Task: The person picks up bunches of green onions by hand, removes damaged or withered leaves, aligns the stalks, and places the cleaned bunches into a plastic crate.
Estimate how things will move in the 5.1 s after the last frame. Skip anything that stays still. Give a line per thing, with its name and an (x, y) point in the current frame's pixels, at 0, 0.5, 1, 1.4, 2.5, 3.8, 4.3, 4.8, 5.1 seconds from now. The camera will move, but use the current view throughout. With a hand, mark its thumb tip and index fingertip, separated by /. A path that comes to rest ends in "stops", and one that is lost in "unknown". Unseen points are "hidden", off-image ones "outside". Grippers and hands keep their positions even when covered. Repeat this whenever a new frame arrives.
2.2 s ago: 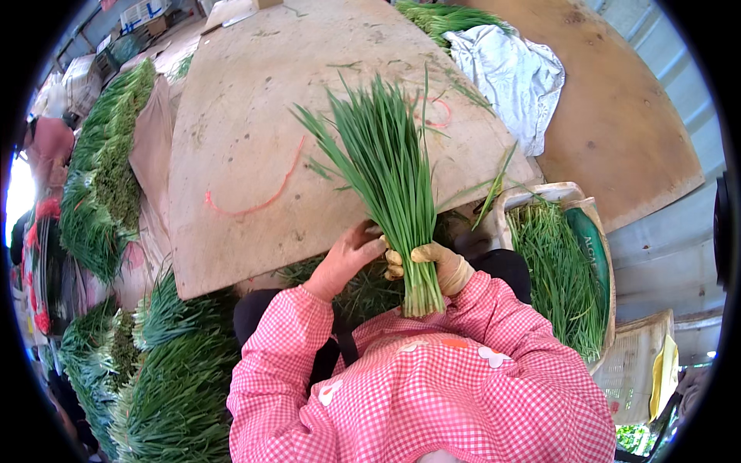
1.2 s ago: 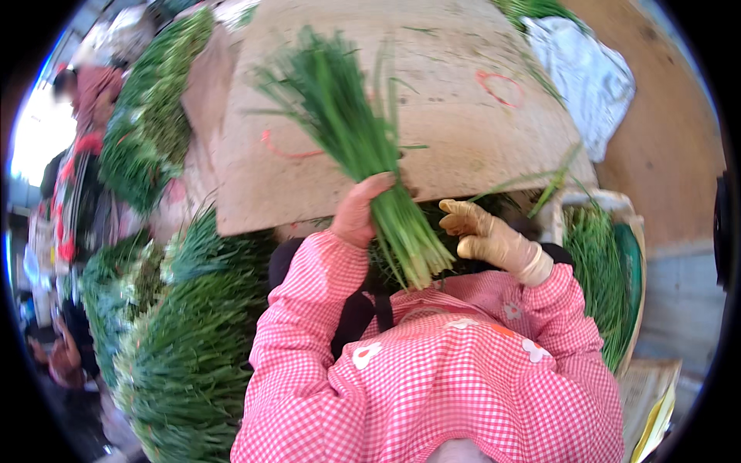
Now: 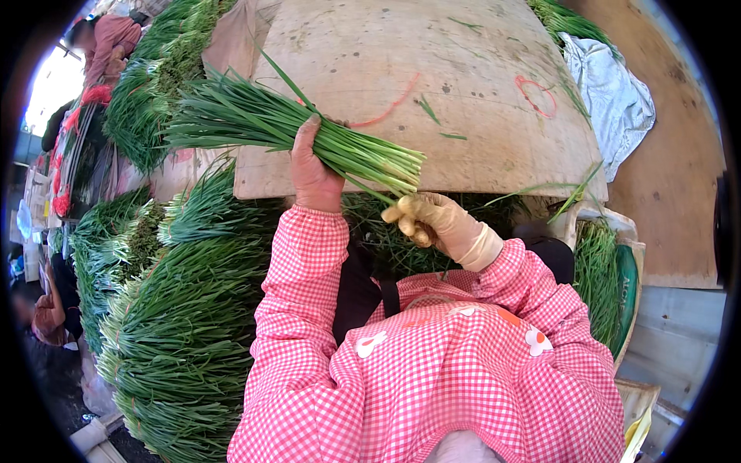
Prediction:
smaller bunch of green onions: (296, 132) (285, 140) (298, 135) (373, 93) (386, 101) stops
left hand: (312, 118)/(319, 112) (276, 125)/(292, 121) (297, 122)/(310, 112) (383, 97)/(375, 95) (332, 130)/(328, 108) (468, 155)/(476, 143) (476, 179)/(484, 170) (464, 181)/(475, 175) (484, 195)/(496, 189)
right hand: (408, 200)/(393, 217) (431, 270)/(432, 282) (392, 140)/(379, 113) (403, 150)/(390, 128) (424, 134)/(425, 135) (530, 389)/(550, 387) (542, 397)/(555, 387) (574, 380)/(593, 385) (571, 382)/(582, 385)

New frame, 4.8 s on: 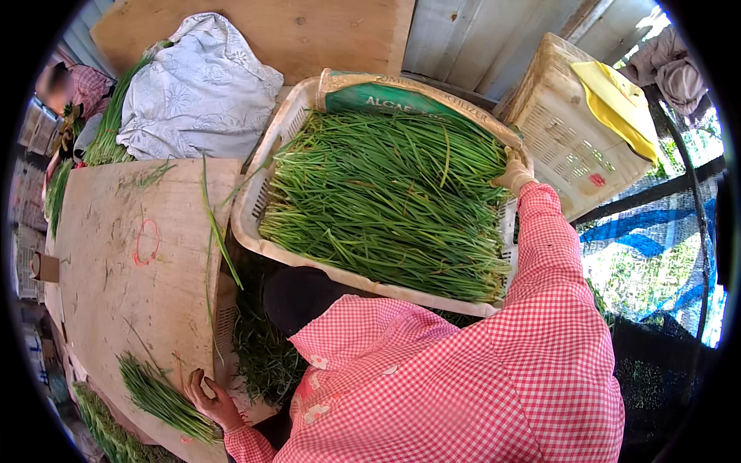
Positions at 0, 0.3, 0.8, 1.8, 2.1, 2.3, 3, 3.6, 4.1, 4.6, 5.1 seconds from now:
larger bunch of long green onions: (405, 150) (407, 152) (436, 176) (368, 208) (355, 216) (362, 225) (355, 222) (357, 224) (359, 224) (360, 222) (354, 221)
left hand: (204, 380)/(199, 372) (212, 368)/(207, 358) (350, 273)/(350, 256) (396, 253)/(400, 246) (382, 256)/(392, 254) (378, 267)/(391, 263) (381, 260)/(394, 261) (390, 264)/(393, 262) (385, 264)/(391, 264) (396, 268)/(400, 267) (380, 267)/(392, 266)
right hand: (493, 183)/(511, 148) (492, 192)/(505, 166) (474, 248)/(486, 228) (428, 270)/(422, 225) (471, 229)/(457, 191) (495, 209)/(480, 179) (403, 297)/(404, 265) (469, 220)/(471, 190) (421, 277)/(412, 284) (409, 271)/(405, 267) (415, 256)/(416, 240)

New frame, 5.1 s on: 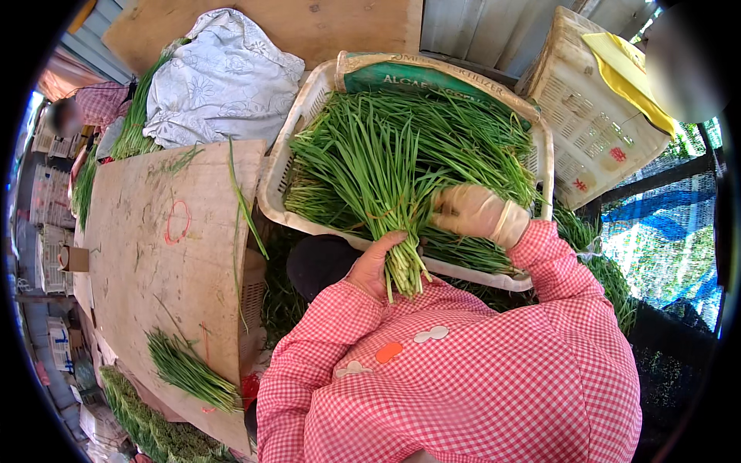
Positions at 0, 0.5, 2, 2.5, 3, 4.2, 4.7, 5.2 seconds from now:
larger bunch of long green onions: (380, 191) (303, 206) (199, 318) (177, 314) (174, 319) (122, 313) (201, 378) (217, 383)
left hand: (402, 233)/(414, 233) (317, 279)/(345, 243) (272, 376)/(263, 330) (216, 380)/(194, 321) (224, 349)/(199, 313) (113, 293)/(102, 281) (161, 395)/(159, 389) (191, 436)/(187, 429)
right hand: (436, 224)/(439, 210) (459, 195)/(462, 156) (170, 299)/(177, 299) (148, 301)/(152, 299) (159, 321)/(155, 311) (100, 349)/(78, 298) (261, 317)/(234, 272) (282, 193)/(278, 189)

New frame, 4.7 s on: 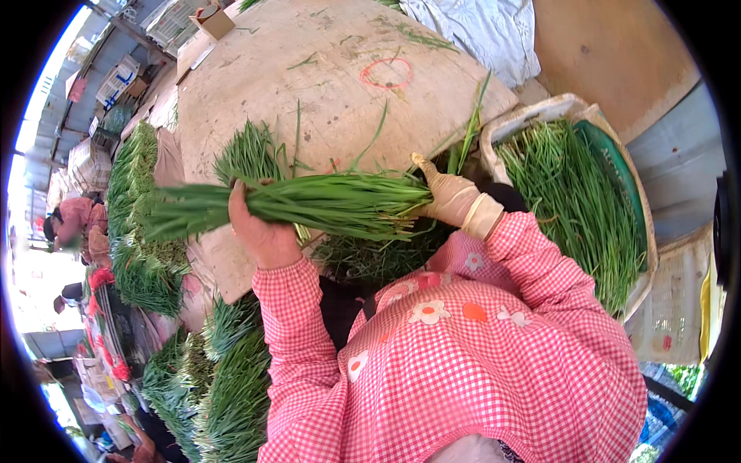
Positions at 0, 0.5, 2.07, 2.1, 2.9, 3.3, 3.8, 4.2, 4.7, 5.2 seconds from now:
larger bunch of long green onions: (303, 205) (295, 222) (320, 253) (323, 244) (314, 221) (318, 228) (329, 234) (345, 231) (334, 228) (334, 243)
left hand: (237, 181)/(241, 174) (206, 248)/(210, 237) (210, 253)/(213, 240) (215, 251)/(220, 237) (234, 250)/(242, 235) (242, 249)/(250, 233) (244, 249)/(251, 241) (255, 251)/(269, 234) (258, 257)/(264, 246) (258, 259)/(265, 248)
right hand: (414, 209)/(423, 154) (520, 145)/(517, 140) (396, 204)/(375, 197) (395, 207)/(371, 206) (402, 225)/(396, 235) (410, 224)/(419, 246) (469, 191)/(460, 177) (403, 168)/(395, 167) (407, 222)/(412, 218) (392, 226)/(389, 217)

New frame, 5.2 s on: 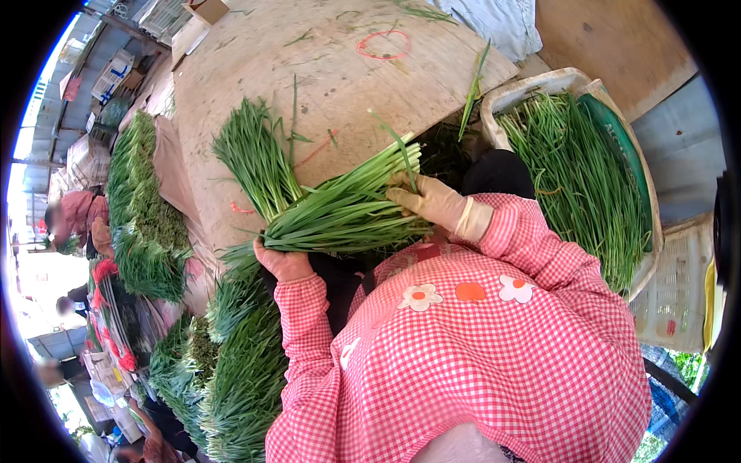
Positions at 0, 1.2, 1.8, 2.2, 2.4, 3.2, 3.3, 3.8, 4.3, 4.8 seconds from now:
larger bunch of long green onions: (333, 214) (331, 206) (341, 207) (348, 214) (350, 213) (328, 189) (325, 192) (324, 199) (335, 212) (335, 218)
left hand: (258, 234)/(265, 223) (255, 239)/(261, 226) (258, 239)/(263, 231) (263, 235)/(271, 227) (262, 236)/(270, 226) (245, 234)/(250, 216) (246, 235)/(251, 221) (249, 237)/(252, 231) (255, 237)/(262, 231) (257, 237)/(262, 232)
right hand: (391, 194)/(389, 186) (474, 127)/(461, 133) (461, 135)/(449, 139) (406, 182)/(396, 171) (415, 159)/(402, 158) (394, 202)/(384, 212) (394, 207)/(391, 228) (479, 183)/(469, 161) (391, 138)/(386, 139) (438, 93)/(432, 101)

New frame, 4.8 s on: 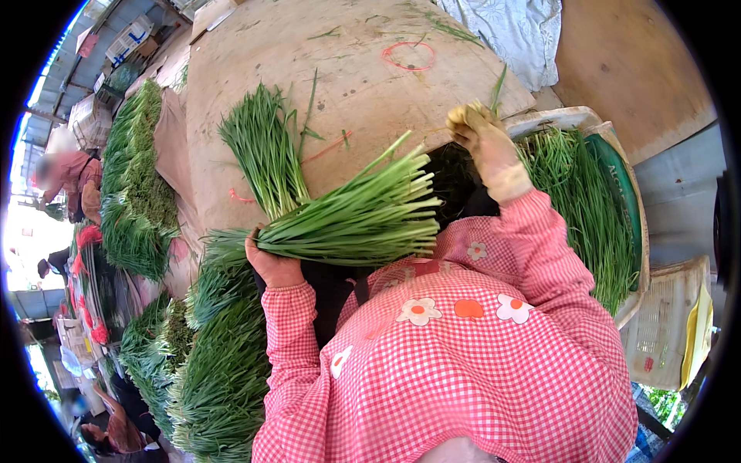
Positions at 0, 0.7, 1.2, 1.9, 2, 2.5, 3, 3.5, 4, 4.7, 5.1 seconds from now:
larger bunch of long green onions: (338, 220) (337, 219) (336, 213) (340, 209) (338, 208) (341, 222) (333, 233) (322, 233) (306, 238) (316, 215) (344, 217)
left hand: (255, 227)/(261, 223) (252, 229)/(260, 225) (246, 232)/(253, 226) (247, 230)/(254, 227) (244, 231)/(250, 227) (240, 227)/(247, 220) (224, 210)/(233, 213) (209, 204)/(216, 200) (195, 214)/(200, 206) (216, 221)/(226, 216) (248, 217)/(259, 208)
right hand: (464, 112)/(455, 119) (442, 169)/(430, 188) (522, 178)/(521, 177) (498, 168)/(489, 184) (547, 137)/(544, 153) (445, 173)/(428, 152) (463, 241)/(459, 243) (527, 268)/(516, 265) (495, 223)/(476, 180) (466, 217)/(463, 175) (410, 146)/(408, 143)

